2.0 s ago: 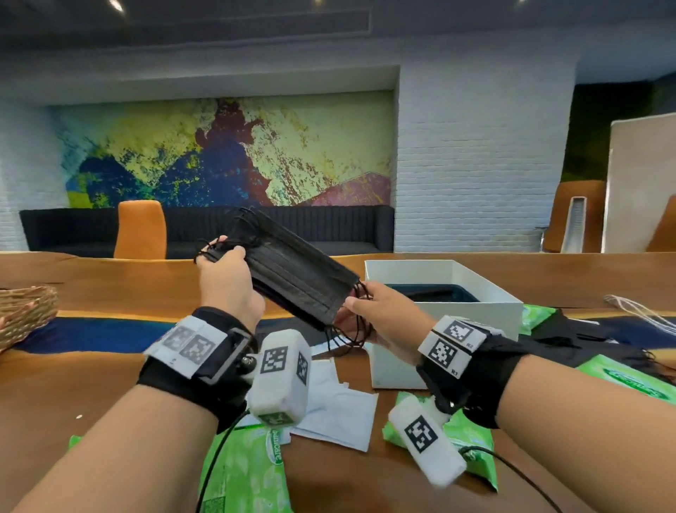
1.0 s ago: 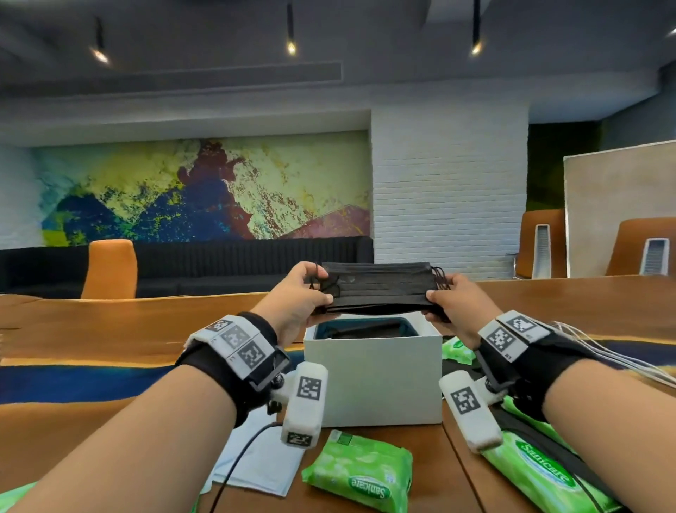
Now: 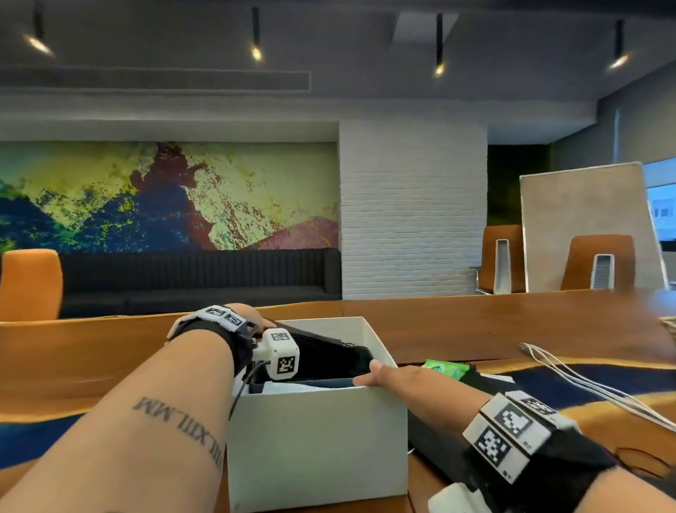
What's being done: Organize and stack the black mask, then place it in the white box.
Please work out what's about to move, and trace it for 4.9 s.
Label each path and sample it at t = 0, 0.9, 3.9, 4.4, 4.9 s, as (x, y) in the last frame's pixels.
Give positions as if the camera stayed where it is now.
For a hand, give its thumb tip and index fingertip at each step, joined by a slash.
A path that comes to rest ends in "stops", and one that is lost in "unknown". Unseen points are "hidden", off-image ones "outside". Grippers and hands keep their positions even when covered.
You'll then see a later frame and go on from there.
stack of black masks: hidden hidden (137, 421) (61, 374) (114, 344)
left hand: (264, 330)/(269, 331) (280, 353)/(269, 355) (92, 410)/(94, 416) outside/(10, 352) (20, 365)/(62, 337)

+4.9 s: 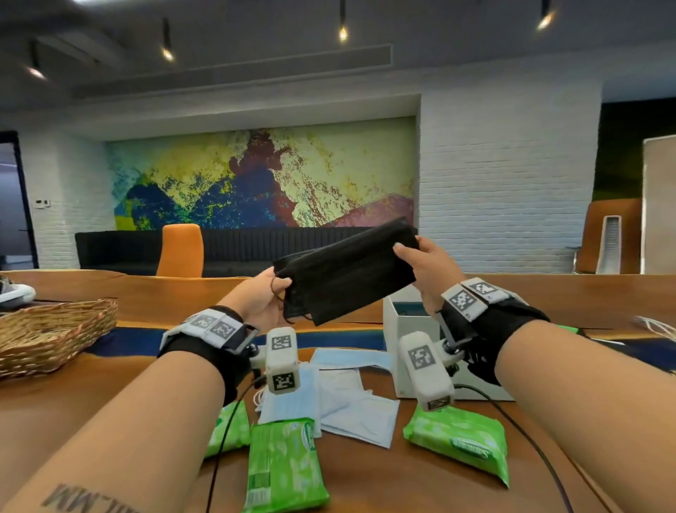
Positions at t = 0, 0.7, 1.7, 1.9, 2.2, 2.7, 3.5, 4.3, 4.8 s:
stack of black masks: (346, 271) (414, 314) (434, 319) (433, 317) (433, 307) (415, 256) (443, 303) (442, 311) (442, 311)
left hand: (290, 281)/(304, 269) (353, 292)/(384, 299) (401, 324)/(402, 308) (401, 312)/(405, 300) (398, 290)/(402, 278) (382, 247)/(373, 233) (403, 287)/(397, 287) (419, 284)/(406, 286) (403, 247)/(392, 255)
right hand: (392, 246)/(389, 248) (460, 308)/(463, 305) (479, 306)/(486, 308) (476, 300)/(477, 318) (483, 293)/(498, 302) (497, 314)/(490, 316) (492, 314)/(484, 320) stops

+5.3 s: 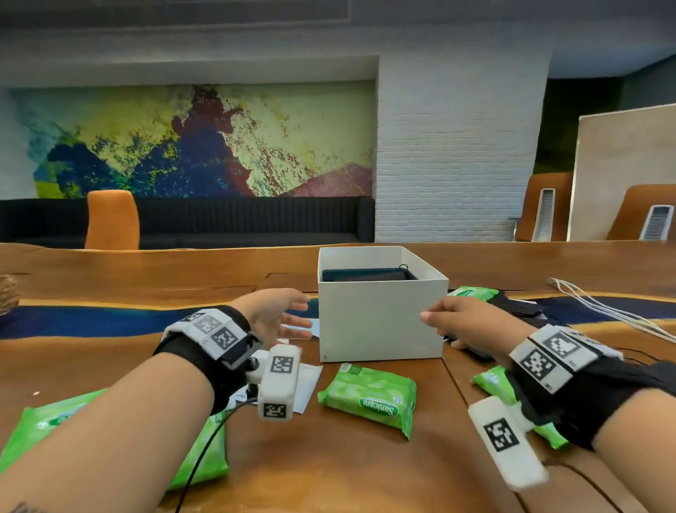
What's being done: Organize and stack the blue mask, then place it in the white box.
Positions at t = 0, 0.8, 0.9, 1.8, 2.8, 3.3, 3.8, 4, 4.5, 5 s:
stack of blue masks: (231, 367) (231, 367) (225, 369) (226, 288) (219, 290) (242, 306) (232, 315) (241, 324) (234, 315) (239, 312)
green wet wipes pack: (370, 396) (379, 394) (384, 394) (391, 372) stops
left hand: (308, 299)/(312, 311) (231, 349)/(207, 341) (224, 358)/(200, 348) (211, 276)/(214, 279) (201, 284)/(206, 274) (214, 290)/(213, 278) (225, 295)/(232, 281) (235, 302)/(227, 271) (224, 288)/(219, 260) (242, 312)/(249, 292)
right hand: (417, 314)/(421, 321) (368, 412)/(364, 360) (372, 411)/(368, 360) (268, 315)/(282, 299) (243, 285)/(248, 267) (256, 297)/(251, 292) (250, 281)/(255, 277) (239, 298)/(250, 283) (241, 296)/(255, 282) (249, 303)/(250, 287)

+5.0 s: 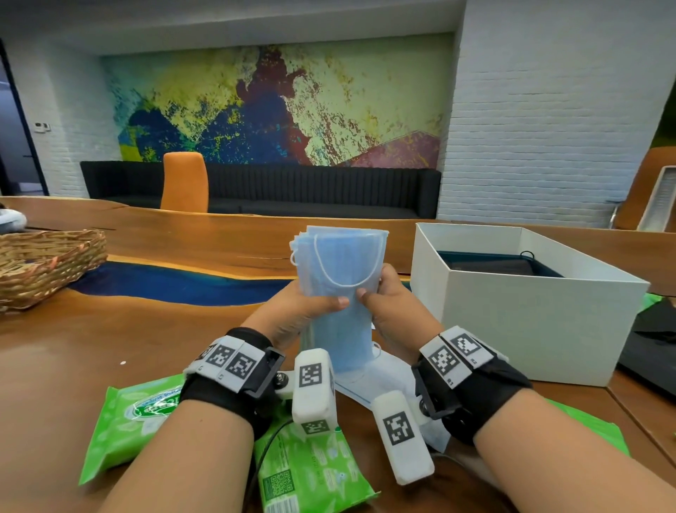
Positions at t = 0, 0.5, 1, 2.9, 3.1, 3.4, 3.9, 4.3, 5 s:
stack of blue masks: (338, 296) (340, 298) (334, 302) (523, 229) (505, 253) (514, 270) (479, 275) hidden hidden
left hand: (352, 300)/(352, 274) (341, 285)/(339, 264) (350, 289)/(343, 261) unknown
right hand: (352, 286)/(353, 267) (351, 280)/(368, 236) (356, 251)/(318, 225) (589, 233)/(584, 242) (573, 245)/(564, 225) (566, 264)/(573, 279) (550, 264)/(552, 263) (551, 238)/(550, 239) (417, 405)/(441, 392)

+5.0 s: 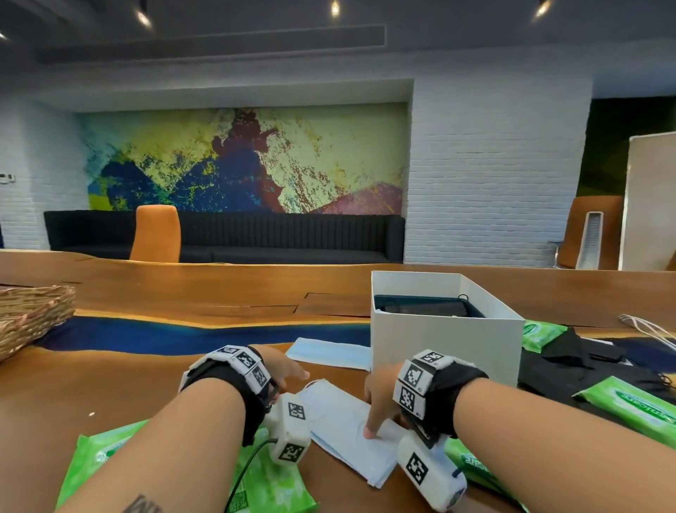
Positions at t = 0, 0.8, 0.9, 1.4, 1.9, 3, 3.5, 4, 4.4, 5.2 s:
stack of pale blue-white masks: (346, 428) (305, 302) (281, 297) (244, 299) (250, 303) (376, 325) (388, 377) (386, 405) (380, 386) (392, 355)
single blue mask: (331, 353) (331, 353) (331, 353) (331, 353) (295, 346) (416, 344) (429, 412) (425, 454) (412, 429) (422, 387)
left hand: (308, 372)/(285, 381) (281, 314)/(287, 299) (262, 312)/(265, 295) (225, 316)/(224, 301) (233, 319)/(230, 303) (360, 341)/(379, 309) (426, 380)/(420, 337) (409, 409)/(413, 355) (401, 370)/(397, 339) (414, 386)/(405, 359)
right hand: (359, 432)/(381, 419) (298, 312)/(303, 308) (294, 296)/(299, 307) (300, 342)/(316, 333) (309, 361)/(324, 343) (394, 305)/(393, 286) (386, 341)/(404, 311) (395, 336)/(403, 295) (395, 339)/(399, 309) (426, 296)/(422, 296)

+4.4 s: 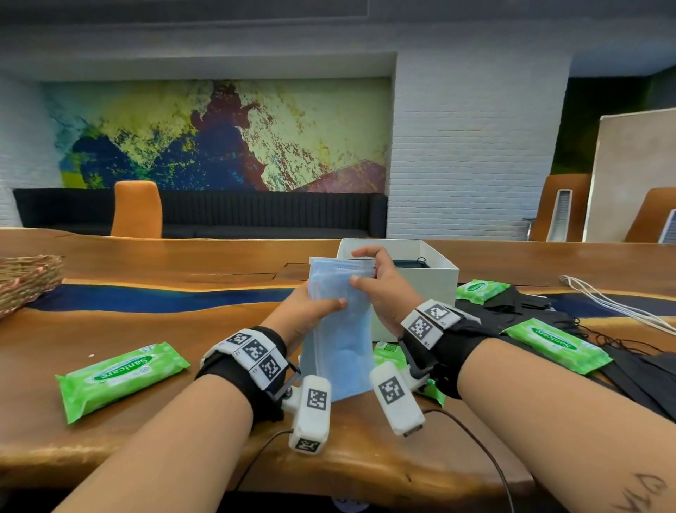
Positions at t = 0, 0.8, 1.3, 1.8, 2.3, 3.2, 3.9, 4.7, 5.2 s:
stack of pale blue-white masks: (342, 328) (352, 301) (349, 340) (369, 253) (389, 226) (391, 269) (387, 275) hidden hidden
single blue mask: (344, 328) (355, 300) (352, 340) (369, 246) (399, 213) (409, 246) hidden hidden hidden
left hand: (349, 302)/(351, 282) (360, 315)/(357, 298) (351, 338)/(356, 317) (329, 260)/(333, 260) (357, 199)/(343, 201) (369, 255)/(362, 245) (377, 267)/(364, 260) (374, 265)/(357, 264) (381, 246)/(376, 267)
right hand: (348, 281)/(350, 256) (372, 245)/(369, 245) (345, 299)/(342, 276) (404, 221)/(406, 226) (429, 225)/(432, 222) (435, 256)/(429, 261) (424, 264)/(434, 272) (420, 268)/(431, 275) (419, 257)/(423, 272)

